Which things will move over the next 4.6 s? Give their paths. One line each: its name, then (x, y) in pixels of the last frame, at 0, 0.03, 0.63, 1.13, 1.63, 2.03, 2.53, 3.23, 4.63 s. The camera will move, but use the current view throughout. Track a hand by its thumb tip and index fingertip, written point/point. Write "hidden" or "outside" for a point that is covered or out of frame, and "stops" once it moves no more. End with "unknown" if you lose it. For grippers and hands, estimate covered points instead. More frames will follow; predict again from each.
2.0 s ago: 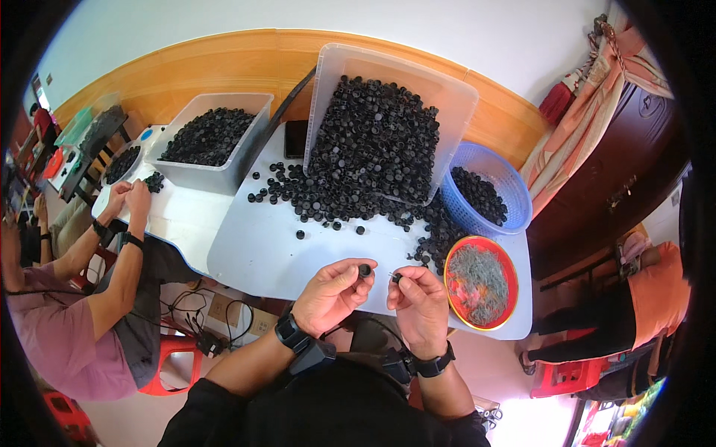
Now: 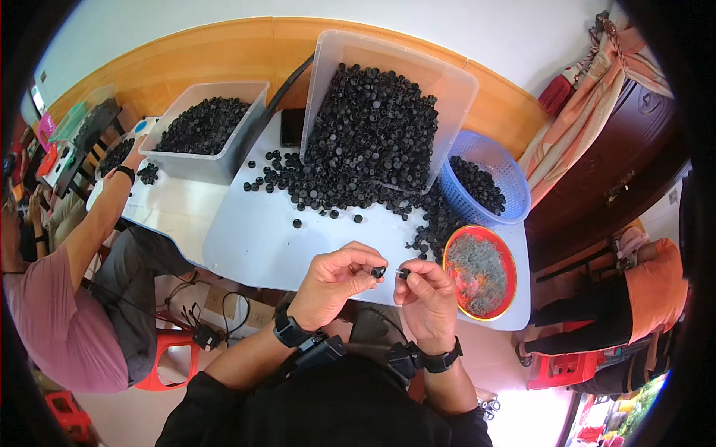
black round plastic cap: (378, 272) (379, 270) (397, 212) (397, 200) (385, 217) (364, 226) (344, 221) (352, 220) (374, 237)
small black insert with metal spring: (404, 273) (405, 271) (442, 254) (448, 250) (437, 257) (419, 262) (399, 256) (388, 233) (399, 242)
left hand: (373, 280)/(383, 265) (373, 279)/(384, 264) (381, 216)/(396, 198) (380, 200)/(403, 190) (367, 216)/(393, 200) (348, 217)/(382, 223) (329, 204)/(359, 229) (339, 204)/(365, 224) (369, 244)/(381, 224)
right hand: (413, 277)/(410, 265) (414, 276)/(412, 264) (448, 261)/(451, 248) (452, 257)/(456, 242) (443, 264)/(448, 250) (424, 269)/(431, 252) (401, 266)/(406, 252) (389, 242)/(394, 227) (400, 253)/(407, 237)

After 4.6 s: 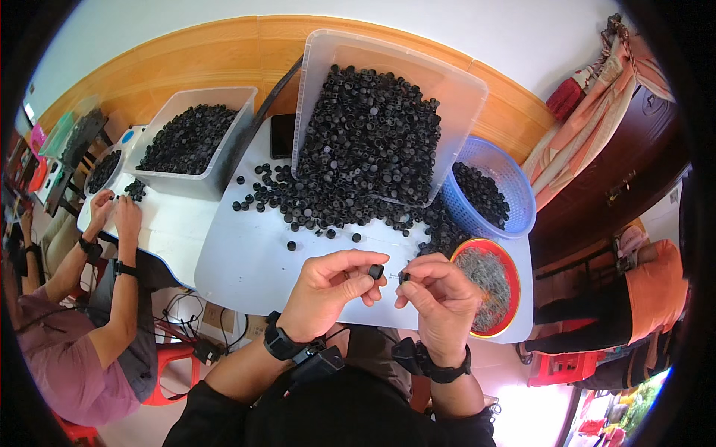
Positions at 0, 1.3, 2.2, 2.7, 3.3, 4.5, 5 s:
black round plastic cap: (376, 272) (387, 286) (395, 307) (395, 310) (396, 314) stops
small black insert with metal spring: (403, 277) (428, 297) (410, 313) (405, 318) (403, 320) (403, 327) (416, 323)
left hand: (371, 280)/(384, 257) (373, 285)/(400, 282) (390, 315)/(405, 292) (388, 317)/(404, 296) (389, 318)/(405, 301) (379, 315)/(402, 311) (391, 325)/(408, 305)
right hand: (404, 288)/(412, 272) (427, 307)/(435, 295) (411, 322)/(423, 311) (408, 323)/(418, 317) (408, 322)/(415, 320) (406, 330)/(413, 325) (417, 328)/(426, 323)

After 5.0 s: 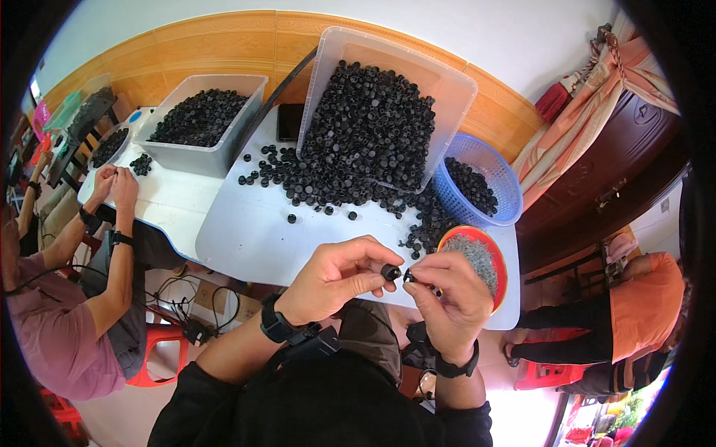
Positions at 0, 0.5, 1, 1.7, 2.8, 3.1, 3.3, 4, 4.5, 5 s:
black round plastic cap: (390, 272) (388, 267) (384, 263) (376, 256) (385, 286) (392, 287) (390, 286) (387, 284) stops
small black insert with metal spring: (408, 276) (423, 271) (416, 270) (409, 262) (406, 291) (402, 289) (401, 286) (394, 287) (392, 285) (388, 285)
left hand: (385, 278)/(401, 261) (384, 282)/(390, 261) (382, 276)/(385, 255) (375, 271)/(376, 251) (381, 296)/(390, 280) (386, 298)/(394, 279) (388, 297)/(397, 277) (379, 287)/(389, 275) stops
right hand: (409, 284)/(418, 274) (417, 284)/(429, 271) (413, 281)/(424, 269) (406, 274)/(415, 259) (406, 299)/(416, 287) (402, 295)/(413, 283) (403, 292)/(412, 283) (396, 292)/(402, 284) stops

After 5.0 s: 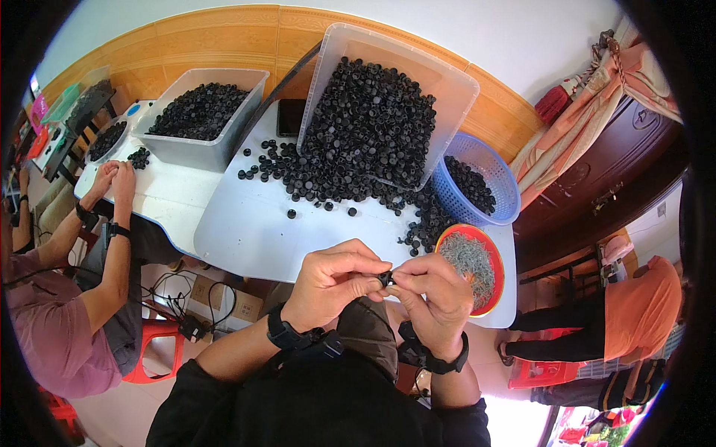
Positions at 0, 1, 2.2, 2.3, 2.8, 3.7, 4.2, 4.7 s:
black round plastic cap: (385, 278) (390, 280) (393, 258) (393, 257) (386, 256) (384, 237) (360, 224) (343, 214)
small black insert with metal spring: (390, 280) hidden (398, 260) (399, 260) (421, 259) (441, 252) (421, 245) (396, 239)
left hand: (376, 281)/(389, 268) (385, 272)/(392, 276) (383, 251)/(393, 251) (384, 252)/(394, 252) (374, 247)/(390, 245) (365, 230)/(397, 229) (343, 221)/(374, 218) (327, 210)/(353, 204)
right hand: (394, 284)/(403, 279) (388, 290)/(392, 266) (397, 269)/(406, 257) (398, 266)/(406, 256) (423, 270)/(432, 261) (446, 254)/(452, 248) (427, 249)/(433, 238) (400, 243)/(404, 233)

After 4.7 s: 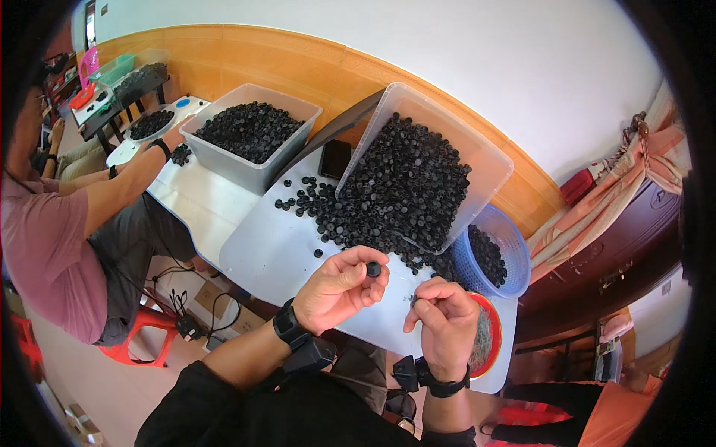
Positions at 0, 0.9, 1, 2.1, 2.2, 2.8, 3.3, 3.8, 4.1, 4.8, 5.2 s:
black round plastic cap: (373, 269) (385, 282) (387, 284) (396, 316) stops
small black insert with metal spring: (414, 299) (398, 306) (396, 306) (403, 328) (397, 325) (401, 324) (405, 330) (407, 333) (406, 332) (417, 332) (408, 323)
left hand: (360, 263)/(383, 262) (379, 276)/(385, 284) (381, 278)/(386, 286) (396, 303)/(390, 317) (399, 307)/(391, 323) (399, 319)/(406, 312) (395, 314)/(401, 317) (396, 313)/(402, 322) (398, 311)/(401, 322) (393, 306)/(398, 323) (396, 303)/(398, 320)
right hand: (417, 303)/(422, 296) (400, 306)/(389, 285) (393, 312)/(390, 288) (398, 330)/(401, 323) (397, 329)/(402, 325) (401, 329)/(405, 322) (404, 335)/(406, 326) (407, 339)/(408, 328) (404, 338)/(406, 327) (413, 336)/(416, 326) (403, 326)/(410, 312)

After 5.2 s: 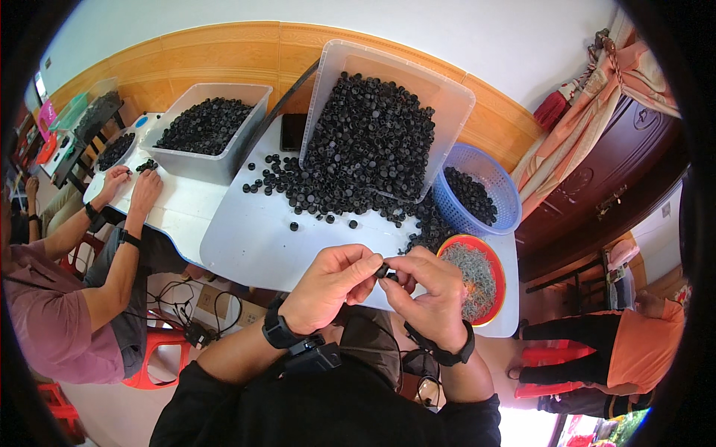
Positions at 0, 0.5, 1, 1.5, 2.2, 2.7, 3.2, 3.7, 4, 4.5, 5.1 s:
small black insert with metal spring: (390, 276) (390, 270) hidden hidden (409, 268) (407, 264) (394, 266) (384, 258) (389, 260) (398, 262) (428, 266)
black round plastic cap: (330, 218) (330, 218) (330, 218) (330, 218) (330, 218) (332, 217) (384, 235) (388, 245) (384, 243) (380, 235) (393, 243)
left hand: (372, 257)/(379, 275) (378, 261)/(384, 259) (371, 228)/(374, 224) (269, 276)/(283, 274) (324, 237)/(323, 227) (326, 221)/(323, 216) (368, 239)/(372, 246) (377, 252)/(377, 250) (377, 257)/(376, 246) (362, 240)/(373, 237) (373, 246)/(389, 237)
right hand: (386, 281)/(389, 263) (386, 275)/(390, 262) (387, 235)/(389, 232) (394, 246)/(395, 239) (419, 267)/(410, 268) (412, 265)/(408, 263) (395, 264)/(394, 256) (380, 263)/(388, 254) (377, 261)/(386, 255) (395, 268)/(398, 256) (427, 272)/(434, 260)

